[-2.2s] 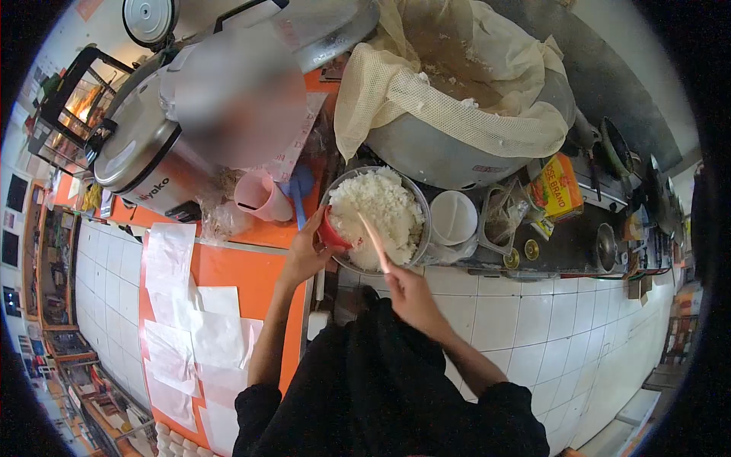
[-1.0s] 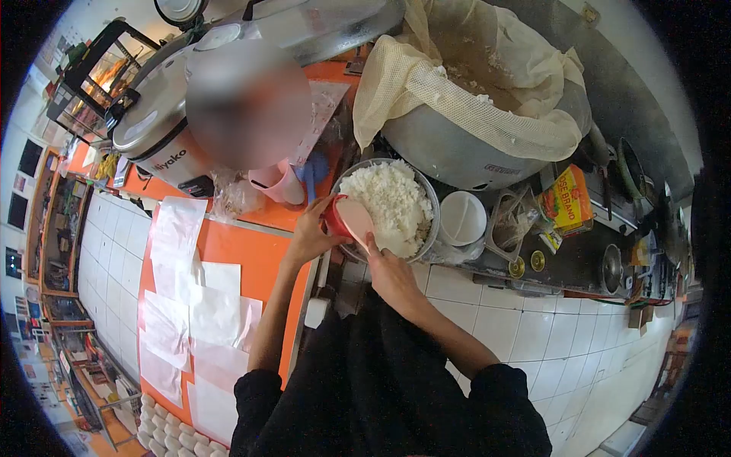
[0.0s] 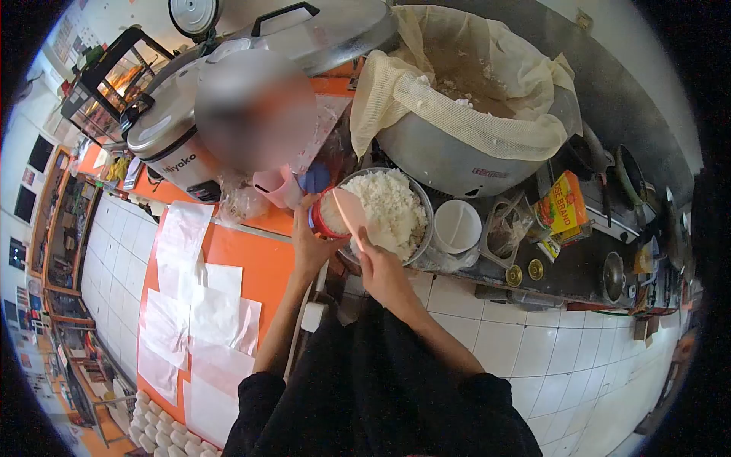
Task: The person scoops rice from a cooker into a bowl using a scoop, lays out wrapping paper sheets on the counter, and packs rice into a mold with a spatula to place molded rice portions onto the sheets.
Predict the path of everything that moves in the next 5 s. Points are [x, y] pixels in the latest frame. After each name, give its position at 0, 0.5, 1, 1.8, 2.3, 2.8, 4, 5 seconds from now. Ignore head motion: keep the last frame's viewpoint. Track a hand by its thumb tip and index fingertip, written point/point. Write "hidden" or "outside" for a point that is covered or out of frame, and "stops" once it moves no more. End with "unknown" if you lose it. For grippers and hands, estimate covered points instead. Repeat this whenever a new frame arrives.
red plastic rice mold cup: [327, 215] [304, 221] [213, 292] [205, 425] [180, 426] [300, 266] [355, 230] [353, 224]
pink rice spatula: [353, 217] [327, 226] [251, 289] [211, 333] [238, 309] [430, 243] [407, 236] [375, 192]
molded rice portion: [332, 214] [306, 222] [212, 291] [207, 396] [210, 424] stops
left hand: [350, 235]/[318, 196] [331, 238]/[289, 206] [238, 294]/[191, 294] [210, 420]/[194, 430] [185, 418]/[175, 428] [308, 291]/[280, 253] [368, 248]/[343, 208] [368, 242]/[337, 207]
right hand: [363, 252]/[361, 229] [353, 257]/[343, 237] [269, 303]/[252, 283] [232, 345]/[236, 348] [260, 327]/[257, 316] [442, 264]/[439, 265] [425, 254]/[424, 251] [395, 202]/[400, 208]

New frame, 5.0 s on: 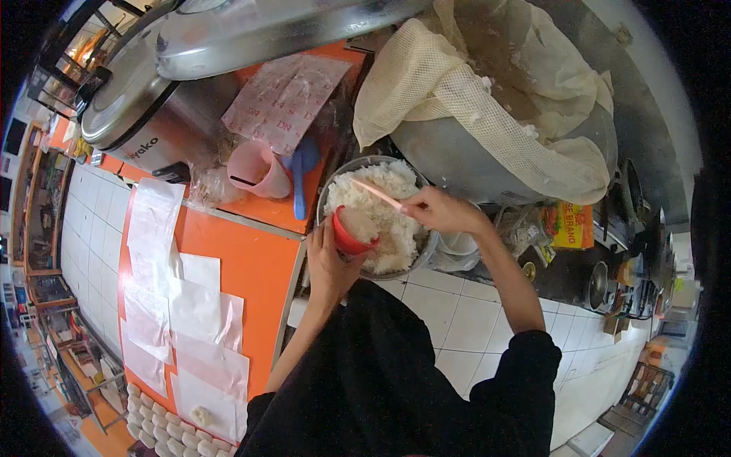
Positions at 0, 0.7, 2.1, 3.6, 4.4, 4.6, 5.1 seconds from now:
red plastic rice mold cup: [352, 233] [352, 236] [340, 243] [189, 373] [191, 387] [171, 400] [255, 286]
pink rice spatula: [379, 194] [382, 218] [362, 241] [177, 350] [205, 349] [229, 318] [447, 236]
molded rice portion: hidden hidden hidden [191, 364] [202, 373] stops
left hand: [367, 254]/[333, 213] [363, 256]/[338, 215] [360, 260]/[334, 220] [196, 388]/[183, 364] [198, 379]/[181, 388] [170, 397]/[165, 396] [270, 311]/[236, 269]
right hand: [403, 211]/[407, 215] [404, 249]/[401, 246] [383, 276]/[377, 255] [213, 368]/[191, 354] [227, 367]/[213, 350] [254, 344]/[246, 322] [457, 267]/[460, 254]

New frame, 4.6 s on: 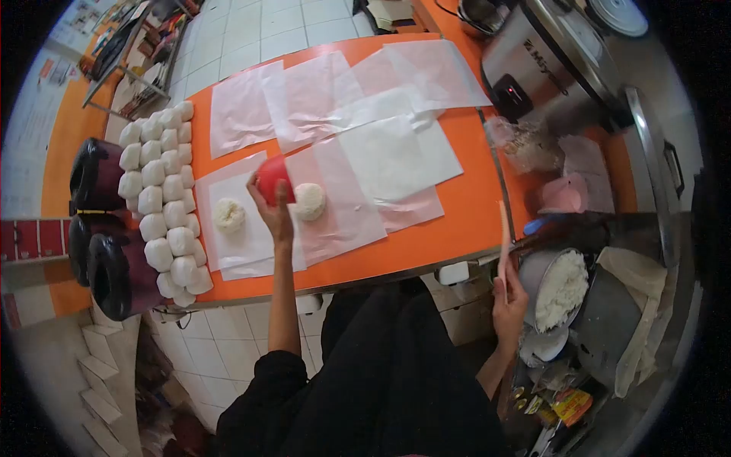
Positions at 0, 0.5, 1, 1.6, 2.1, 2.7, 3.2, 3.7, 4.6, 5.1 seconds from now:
red plastic rice mold cup: [274, 182] [546, 254] [566, 293] [567, 297] [568, 291] stops
pink rice spatula: [504, 240] [577, 341] [558, 330] [563, 312] [580, 308] [562, 304] [563, 327] [567, 298] [575, 309] [571, 307]
left hand: [287, 182]/[266, 169] [539, 278]/[545, 230] [551, 307]/[580, 280] [555, 312]/[578, 282] [559, 306]/[576, 275] [550, 303]/[576, 276] [554, 307]/[573, 276] [551, 303]/[574, 275] [551, 302]/[569, 273] [555, 307]/[570, 277]
right hand: [502, 279]/[509, 258] [569, 359]/[570, 355] [558, 340]/[551, 337] [557, 330]/[559, 323] [577, 325]/[570, 328] [557, 325]/[554, 320] [556, 341]/[549, 337] [553, 318]/[560, 308] [561, 330]/[562, 322] [558, 325]/[562, 316]

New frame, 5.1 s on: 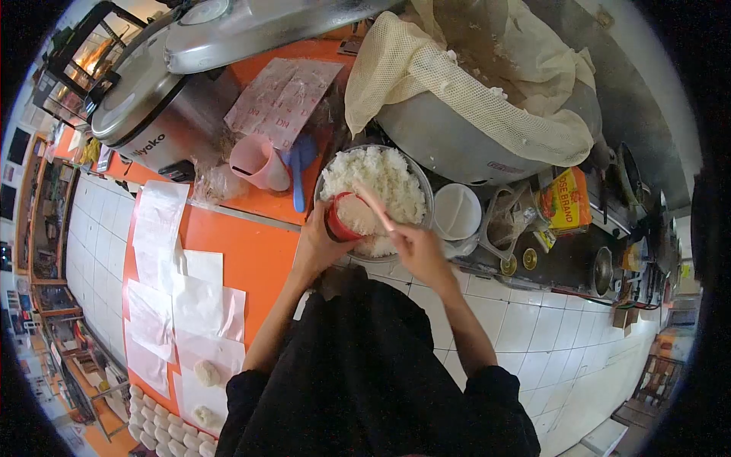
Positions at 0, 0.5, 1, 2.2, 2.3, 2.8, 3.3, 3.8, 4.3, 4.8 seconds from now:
red plastic rice mold cup: [346, 217] [334, 220] [249, 246] [197, 304] [196, 297] [194, 298] [175, 272] [330, 228] [335, 216] [344, 217]
pink rice spatula: [378, 210] [350, 221] [271, 249] [231, 296] [225, 299] [244, 285] [406, 193] [356, 161] [367, 188] [401, 191]
molded rice portion: [355, 214] [308, 228] [254, 244] hidden hidden hidden hidden [203, 297] stops
left hand: [362, 238]/[334, 203] [355, 238]/[321, 204] [282, 256]/[230, 243] [211, 305]/[183, 299] [210, 298]/[184, 289] [206, 300]/[182, 289] [170, 283]/[171, 263] [352, 241]/[314, 207] [351, 236]/[321, 193] [351, 239]/[339, 200]
right hand: [388, 242]/[384, 227] [374, 258]/[369, 237] [305, 287]/[291, 263] [252, 325]/[247, 308] [248, 328]/[243, 310] [266, 318]/[265, 299] [415, 243]/[417, 219] [381, 167]/[379, 162] [393, 195]/[390, 188] [422, 209]/[420, 209]

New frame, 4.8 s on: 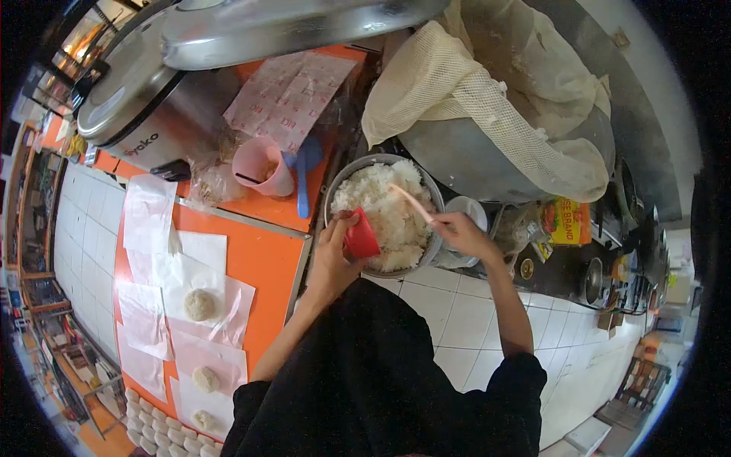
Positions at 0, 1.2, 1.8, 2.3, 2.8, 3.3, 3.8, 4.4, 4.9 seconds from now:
red plastic rice mold cup: [360, 235] [362, 235] [360, 234] [360, 235] [362, 239] [360, 239] [363, 240] [352, 236] [322, 241]
pink rice spatula: [416, 206] [411, 259] [379, 239] [383, 243] [378, 235] [394, 237] [401, 249] [425, 228] [356, 251]
molded rice portion: hidden hidden hidden hidden hidden hidden hidden [362, 224] [325, 229]
left hand: [366, 257]/[356, 218] [367, 258]/[358, 225] [365, 255]/[357, 224] [365, 257]/[350, 226] [368, 258]/[351, 232] [359, 259]/[354, 214] [377, 260]/[360, 218] [377, 255]/[330, 222] [353, 260]/[300, 231]
right hand: [437, 227]/[433, 225] [416, 284]/[403, 278] [389, 271]/[385, 253] [401, 272]/[396, 266] [397, 264]/[391, 251] [410, 259]/[409, 260] [417, 272]/[410, 265] [427, 277]/[421, 255] [383, 300]/[381, 268]

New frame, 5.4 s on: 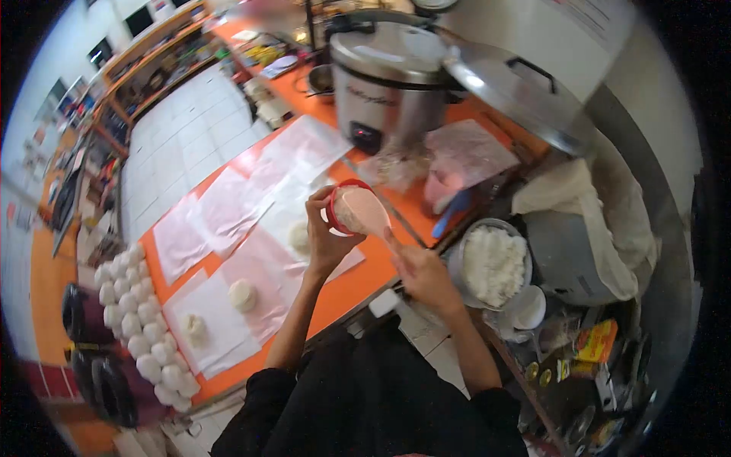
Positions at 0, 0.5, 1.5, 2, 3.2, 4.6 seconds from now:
red plastic rice mold cup: [348, 208] [199, 254] [168, 228] [232, 214] [487, 252] [488, 257]
pink rice spatula: [372, 217] [234, 226] [313, 231] [347, 227] [521, 252] [501, 269]
molded rice portion: [347, 208] [203, 248] [181, 238] [175, 235] stops
left hand: [371, 229]/[335, 197] [209, 263]/[191, 245] [177, 224]/[157, 228] [223, 213]/[233, 207] [481, 270]/[489, 233] [479, 275]/[496, 237]
right hand: [399, 259]/[394, 226] [259, 259]/[249, 236] [320, 255]/[324, 244] [357, 257]/[359, 245] [524, 266]/[523, 277] [500, 279]/[495, 283]

